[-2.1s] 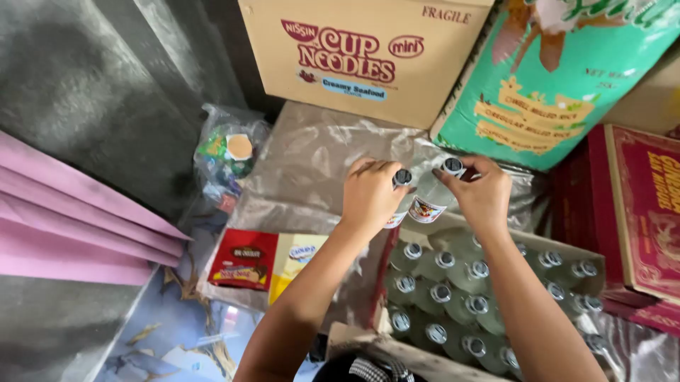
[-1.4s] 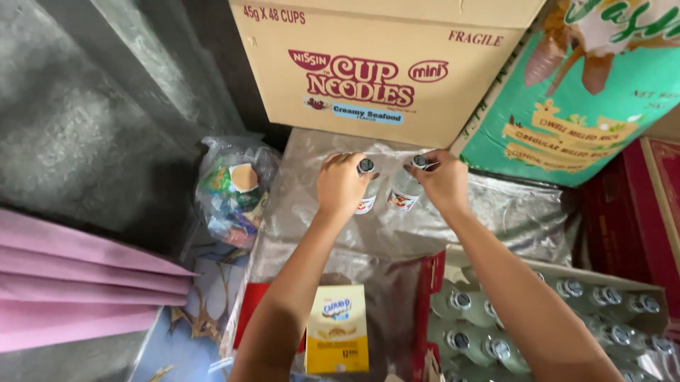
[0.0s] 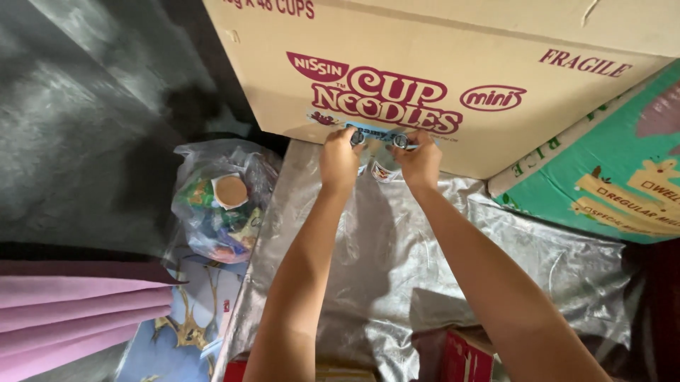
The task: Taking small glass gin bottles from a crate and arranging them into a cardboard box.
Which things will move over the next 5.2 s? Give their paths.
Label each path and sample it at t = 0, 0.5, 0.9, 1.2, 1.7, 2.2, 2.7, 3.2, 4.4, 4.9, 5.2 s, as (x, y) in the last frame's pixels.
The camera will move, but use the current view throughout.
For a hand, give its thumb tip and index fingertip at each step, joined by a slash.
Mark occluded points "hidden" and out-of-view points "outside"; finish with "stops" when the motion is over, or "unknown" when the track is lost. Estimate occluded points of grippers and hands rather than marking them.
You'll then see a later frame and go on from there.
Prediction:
left hand: (363, 146)/(354, 128) (366, 144)/(358, 128) (368, 151)/(360, 121) (383, 174)/(377, 146) (441, 305)/(438, 274) outside outside outside outside outside outside
right hand: (393, 147)/(405, 143) (384, 146)/(401, 138) (397, 152)/(411, 140) (423, 168)/(430, 159) (524, 272)/(522, 263) outside outside outside outside outside outside

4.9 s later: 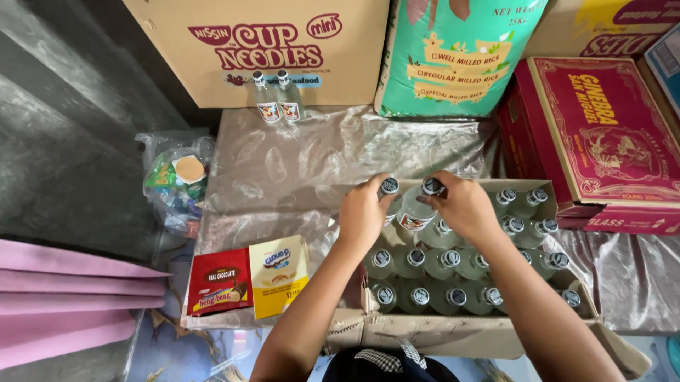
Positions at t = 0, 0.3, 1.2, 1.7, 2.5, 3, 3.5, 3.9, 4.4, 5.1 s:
small glass gin bottle: (388, 206) (377, 179) (323, 125) (317, 108) (313, 99) stops
small glass gin bottle: (419, 208) (410, 180) (347, 122) (341, 111) (331, 99) stops
left hand: (395, 196)/(387, 176) (387, 166)/(375, 144) (331, 111)/(321, 99) (323, 96)/(315, 86) (316, 90)/(310, 80) (316, 89)/(309, 80) (313, 94)/(305, 75) (316, 103)/(305, 77) (370, 141)/(364, 111) (420, 227)/(422, 208)
right hand: (419, 198)/(432, 180) (413, 170)/(424, 151) (350, 114)/(357, 101) (344, 104)/(351, 94) (333, 94)/(338, 84) (330, 92)/(335, 82) (333, 94)/(336, 75) (351, 94)/(356, 71) (403, 125)/(409, 102) (461, 203)/(464, 185)

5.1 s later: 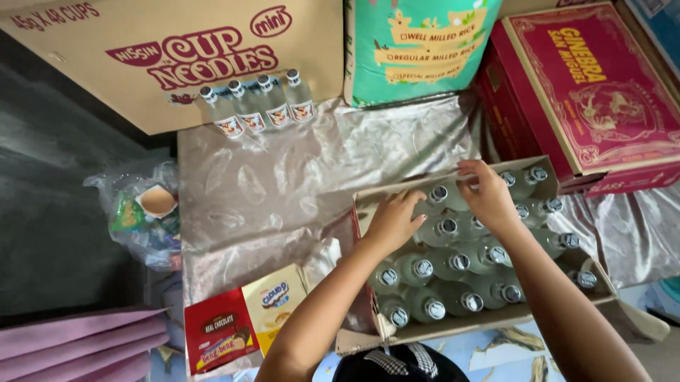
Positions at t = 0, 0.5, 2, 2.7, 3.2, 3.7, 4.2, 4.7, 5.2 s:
small glass gin bottle: (429, 201) (429, 201) (430, 195) (436, 182) (396, 153) (333, 141) (293, 140) (255, 146) (220, 144)
small glass gin bottle: hidden (460, 195) (468, 189) (476, 178) (433, 144) (370, 121) (344, 107) (332, 100) (331, 95)
left hand: (425, 218)/(422, 198) (449, 239)/(439, 212) (440, 193)/(434, 179) (447, 170)/(444, 148) (410, 133)/(399, 113) (337, 125)/(327, 107) (290, 130)/(282, 116) (254, 134)/(242, 124) (210, 133)/(198, 124)
right hand: (462, 184)/(462, 164) (464, 212)/(453, 189) (471, 187)/(478, 171) (481, 162)/(490, 139) (437, 122)/(447, 101) (377, 104)/(376, 91) (345, 97)/(346, 81) (335, 92)/(338, 79) (336, 81)/(334, 70)

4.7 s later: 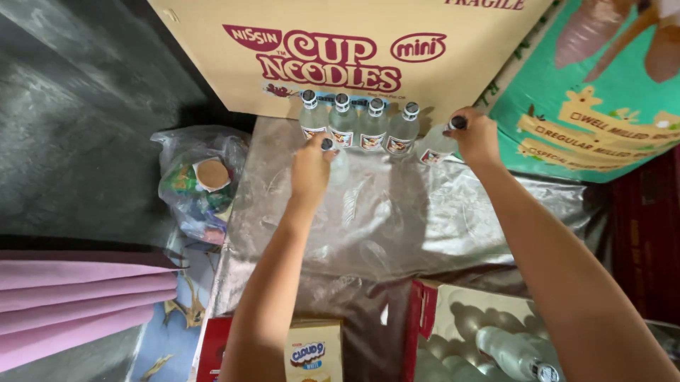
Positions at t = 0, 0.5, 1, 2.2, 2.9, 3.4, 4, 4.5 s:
small glass gin bottle: (330, 162) (293, 144) (284, 118) (287, 107) stops
small glass gin bottle: (439, 143) (438, 135) (436, 132) stops
small glass gin bottle: outside outside outside outside outside outside (436, 381) (432, 367)
small glass gin bottle: outside outside outside outside outside outside (468, 380) (463, 368)
left hand: (336, 152)/(327, 136) (288, 132)/(279, 118) (280, 101)/(269, 88) (291, 124)/(266, 87) (427, 297)/(429, 255) outside outside/(450, 369) outside/(439, 358)
right hand: (444, 133)/(455, 119) (450, 120)/(453, 107) (442, 121)/(449, 103) (456, 144)/(473, 115) (615, 306)/(611, 293) outside outside/(486, 376) outside/(482, 365)

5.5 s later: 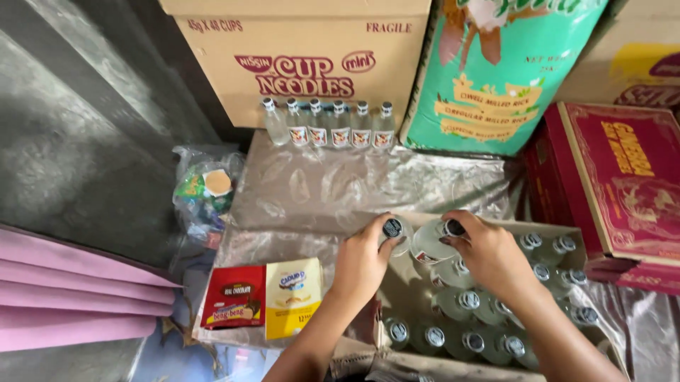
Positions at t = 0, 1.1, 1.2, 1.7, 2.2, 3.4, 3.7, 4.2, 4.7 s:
small glass gin bottle: (395, 237) (278, 153) (279, 149) (279, 142) stops
small glass gin bottle: (433, 241) (314, 137) (311, 136) (304, 140) stops
left hand: (397, 239)/(389, 214) (275, 142)/(271, 138) (278, 140)/(272, 134) (277, 134)/(274, 130) (279, 124)/(276, 120) (279, 162)/(263, 141) (320, 189)/(309, 165) (396, 224)/(392, 193) (457, 262)/(455, 236)
right hand: (453, 241)/(448, 216) (314, 127)/(318, 117) (313, 124)/(314, 113) (305, 130)/(308, 121) (303, 131)/(309, 121) (357, 142)/(356, 124) (408, 162)/(409, 146) (499, 213)/(503, 196) (511, 260)/(514, 237)

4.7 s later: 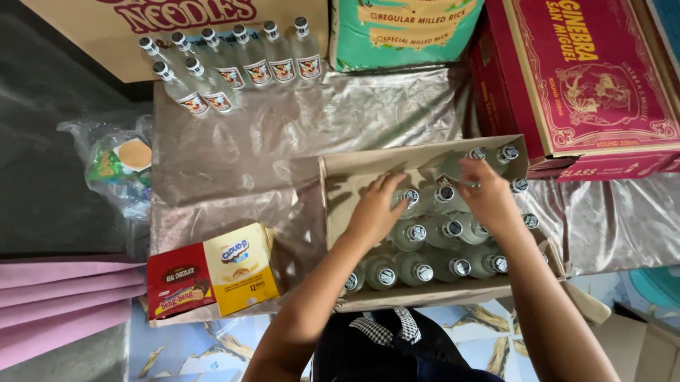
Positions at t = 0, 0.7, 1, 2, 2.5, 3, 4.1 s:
small glass gin bottle: (404, 202) (411, 202) (413, 202) (403, 198) (380, 177) (297, 141) (251, 100)
small glass gin bottle: (437, 198) (442, 198) (444, 198) (439, 193) (432, 179) (359, 124) (278, 85)
left hand: (407, 202)/(402, 174) (421, 205)/(415, 184) (422, 204)/(416, 189) (408, 197)/(404, 180) (382, 174)/(375, 150) (298, 129)/(289, 112) (248, 89)/(239, 77)
right hand: (462, 186)/(463, 161) (446, 203)/(447, 180) (445, 201)/(448, 181) (445, 190)/(451, 172) (445, 172)/(448, 150) (365, 107)/(374, 87) (277, 73)/(283, 60)

